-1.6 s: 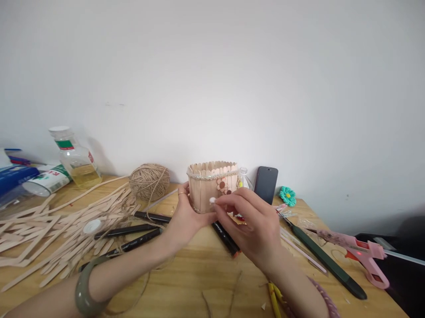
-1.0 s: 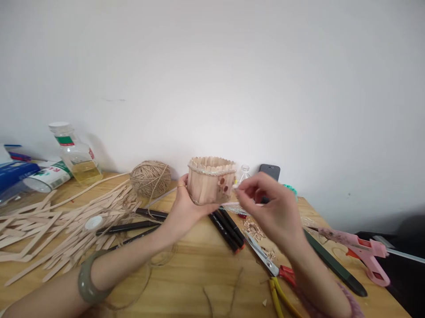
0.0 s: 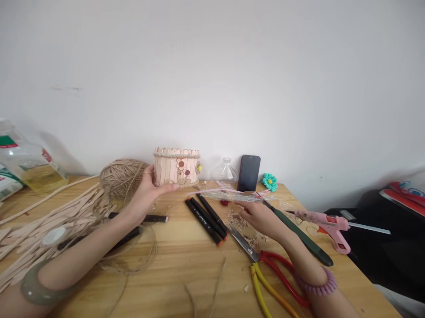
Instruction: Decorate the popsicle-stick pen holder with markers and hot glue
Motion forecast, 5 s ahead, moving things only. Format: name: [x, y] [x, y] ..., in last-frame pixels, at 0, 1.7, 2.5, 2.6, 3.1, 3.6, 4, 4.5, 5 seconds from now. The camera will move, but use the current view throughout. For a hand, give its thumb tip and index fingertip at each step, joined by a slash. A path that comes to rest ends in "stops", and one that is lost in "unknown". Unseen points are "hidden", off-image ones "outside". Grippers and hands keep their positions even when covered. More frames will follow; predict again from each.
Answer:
popsicle-stick pen holder: [177, 167] hidden [177, 181] [177, 181] [177, 181] [176, 182] [180, 172] [187, 162] [182, 171]
black marker with pale end: [149, 218] [149, 218] [149, 218] [149, 218] [149, 218] [105, 206] [118, 215] [136, 228] [136, 228]
right hand: [244, 210]/[232, 205] [233, 212]/[229, 209] [203, 215]/[204, 202] [205, 215]/[205, 202] [201, 199]/[202, 185] [180, 188]/[188, 159] [181, 174]/[191, 154] [196, 157]/[197, 158] [188, 162]/[190, 162]

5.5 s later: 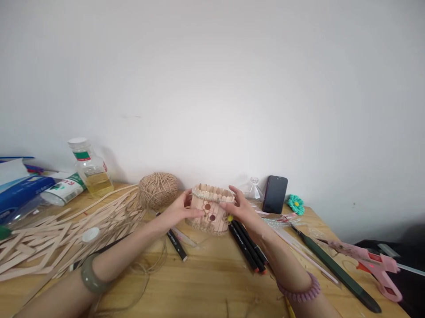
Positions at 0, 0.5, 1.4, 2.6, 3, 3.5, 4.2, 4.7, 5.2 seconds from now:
popsicle-stick pen holder: [211, 208] [210, 204] [212, 207] [201, 198] [201, 195] [201, 192] [201, 192] [205, 193] [210, 199]
left hand: [205, 213]/[201, 190] [190, 197]/[207, 202] [206, 219]/[197, 190] [198, 211]/[184, 181] unknown
right hand: [219, 200]/[228, 186] [212, 237]/[219, 187] [212, 221]/[230, 190] [215, 224]/[220, 200] [221, 219]/[218, 212] [221, 220]/[210, 208] [225, 215]/[217, 209] [227, 208]/[220, 202] [209, 217]/[221, 187]

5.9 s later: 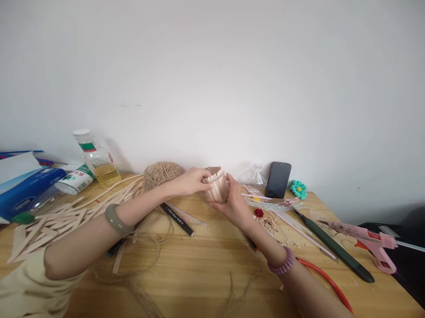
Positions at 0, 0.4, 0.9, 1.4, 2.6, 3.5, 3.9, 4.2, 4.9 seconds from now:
thin flexible wooden strip: hidden hidden hidden hidden hidden hidden hidden [126, 185] [111, 131]
loose length of jute twine: [139, 299] [139, 299] outside outside [162, 271] [174, 271] [171, 281] [166, 283] [161, 288]
left hand: [212, 186]/[210, 188] [203, 188]/[207, 190] [216, 250]/[215, 256] [236, 263]/[239, 260] [218, 213]/[220, 215] [224, 227]/[222, 231] [180, 189]/[181, 193] [120, 189]/[117, 193] [80, 147]/[78, 147]
right hand: [212, 204]/[225, 174] [229, 199]/[225, 196] [258, 278]/[251, 274] [244, 255]/[245, 262] [222, 220]/[228, 230] [221, 217]/[214, 222] [221, 225]/[219, 232] [221, 217]/[222, 224] [225, 213]/[223, 214]

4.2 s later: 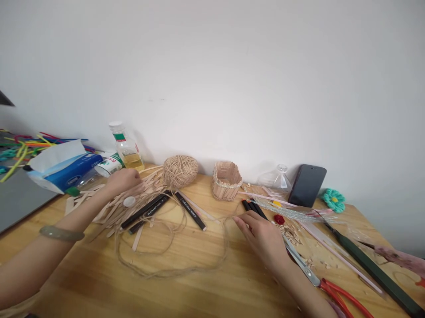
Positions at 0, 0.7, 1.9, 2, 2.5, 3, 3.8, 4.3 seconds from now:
thin flexible wooden strip: [147, 174] [138, 122] [228, 198] [230, 203] [236, 202] [227, 203] [235, 216] [198, 181]
loose length of jute twine: [176, 271] [176, 270] [186, 273] stops
left hand: [143, 177]/[140, 181] [112, 135]/[111, 135] [227, 209]/[223, 207] [230, 212]/[225, 211] [240, 231]/[235, 232] [241, 224]/[232, 229] [226, 217]/[222, 225] [188, 188]/[190, 190]
right hand: [235, 217]/[236, 225] [240, 213]/[238, 215] [257, 217]/[261, 210] [253, 220]/[258, 214] [237, 231]/[230, 229] [239, 234]/[232, 219] [235, 231]/[232, 227] [231, 210]/[226, 191]

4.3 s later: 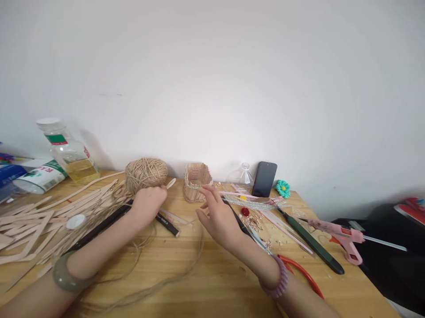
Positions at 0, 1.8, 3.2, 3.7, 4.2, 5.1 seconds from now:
popsicle-stick pen holder: [198, 181] [195, 178] [197, 180] [203, 178] [197, 187] [196, 206]
thin flexible wooden strip: [169, 185] [170, 188] [157, 174] [156, 171] [155, 167] hidden
left hand: [157, 193]/[160, 195] [171, 199]/[170, 190] [183, 194]/[180, 178] [177, 205]/[172, 154] [191, 205]/[195, 207] [185, 219]/[186, 176]
right hand: [202, 210]/[197, 192] [202, 186]/[210, 180] [201, 192]/[215, 161] [201, 199]/[226, 154] [199, 206]/[220, 165] [204, 218]/[224, 189]

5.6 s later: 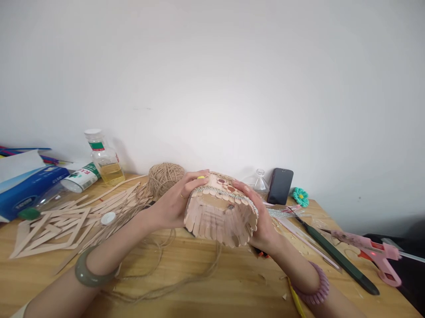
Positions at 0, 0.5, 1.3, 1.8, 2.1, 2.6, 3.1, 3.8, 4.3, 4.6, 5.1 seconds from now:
popsicle-stick pen holder: [221, 209] [221, 210] [206, 180] [225, 174] [228, 169] [199, 160] [195, 159] [199, 163] [218, 186] [215, 195] [209, 197]
thin flexible wooden strip: hidden hidden [186, 223] [189, 225] [194, 222] [195, 209] [189, 209] [186, 210] [188, 212] [186, 217] [189, 182]
left hand: [207, 220]/[212, 182] [208, 220]/[213, 184] [206, 182]/[196, 163] [232, 191]/[222, 153] [237, 187]/[218, 143] [190, 150]/[195, 144] [172, 150]/[195, 150] [185, 158]/[200, 156] [207, 186]/[204, 173] [205, 206]/[205, 178] [204, 210]/[208, 209]
right hand: [227, 222]/[247, 188] [228, 225]/[246, 192] [247, 192]/[226, 186] [242, 177]/[224, 175] [253, 175]/[231, 172] [214, 197]/[208, 189] [203, 219]/[194, 223] [204, 192]/[216, 168] [224, 198]/[222, 177] [223, 210]/[218, 184] [212, 220]/[221, 183]

